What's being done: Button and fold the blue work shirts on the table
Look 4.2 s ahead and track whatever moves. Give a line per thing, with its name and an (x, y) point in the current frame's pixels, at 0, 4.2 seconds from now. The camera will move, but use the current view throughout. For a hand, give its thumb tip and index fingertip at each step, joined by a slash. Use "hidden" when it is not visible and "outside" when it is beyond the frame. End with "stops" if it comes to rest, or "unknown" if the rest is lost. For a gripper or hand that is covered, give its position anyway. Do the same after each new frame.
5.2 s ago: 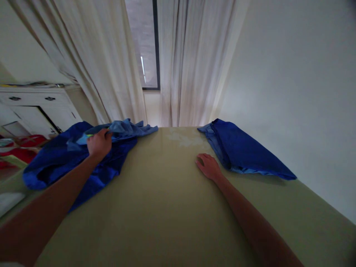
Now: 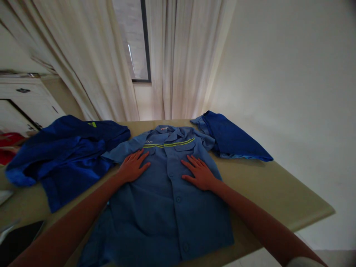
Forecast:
light blue work shirt with yellow stripes: (166, 189) (152, 169)
left hand: (149, 163)/(148, 153) (178, 160)/(177, 169)
right hand: (182, 176)/(182, 160) (187, 171)/(194, 155)

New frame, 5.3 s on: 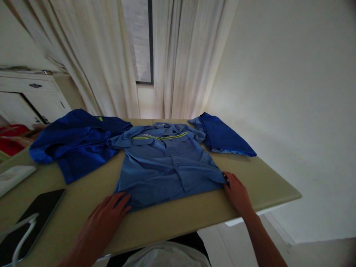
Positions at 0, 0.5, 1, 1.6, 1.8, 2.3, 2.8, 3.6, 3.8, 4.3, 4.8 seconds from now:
light blue work shirt with yellow stripes: (167, 165) (164, 178) (165, 195) (165, 179) (165, 178) (165, 174) (165, 174) (165, 176) stops
left hand: (121, 208)/(129, 200) (92, 238)/(104, 222) (120, 225)/(128, 213) (164, 141)/(166, 136) (161, 141)/(165, 139) (160, 133)/(156, 130) (155, 133)/(154, 133) (159, 138)/(161, 136) (160, 141)/(164, 137) (159, 141)/(162, 136) (154, 133)/(153, 132)
right hand: (227, 183)/(221, 174) (238, 204)/(222, 186) (229, 195)/(224, 184) (174, 138)/(177, 135) (178, 136)/(177, 137) (179, 127)/(178, 125) (180, 126)/(180, 126) (172, 139)/(168, 136) stops

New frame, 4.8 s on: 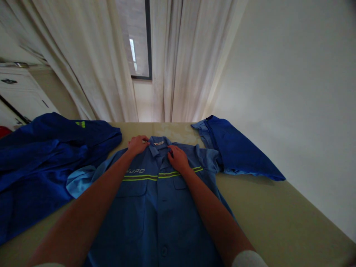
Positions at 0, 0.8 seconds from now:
left hand: (148, 143)/(148, 142) (124, 148)/(127, 142)

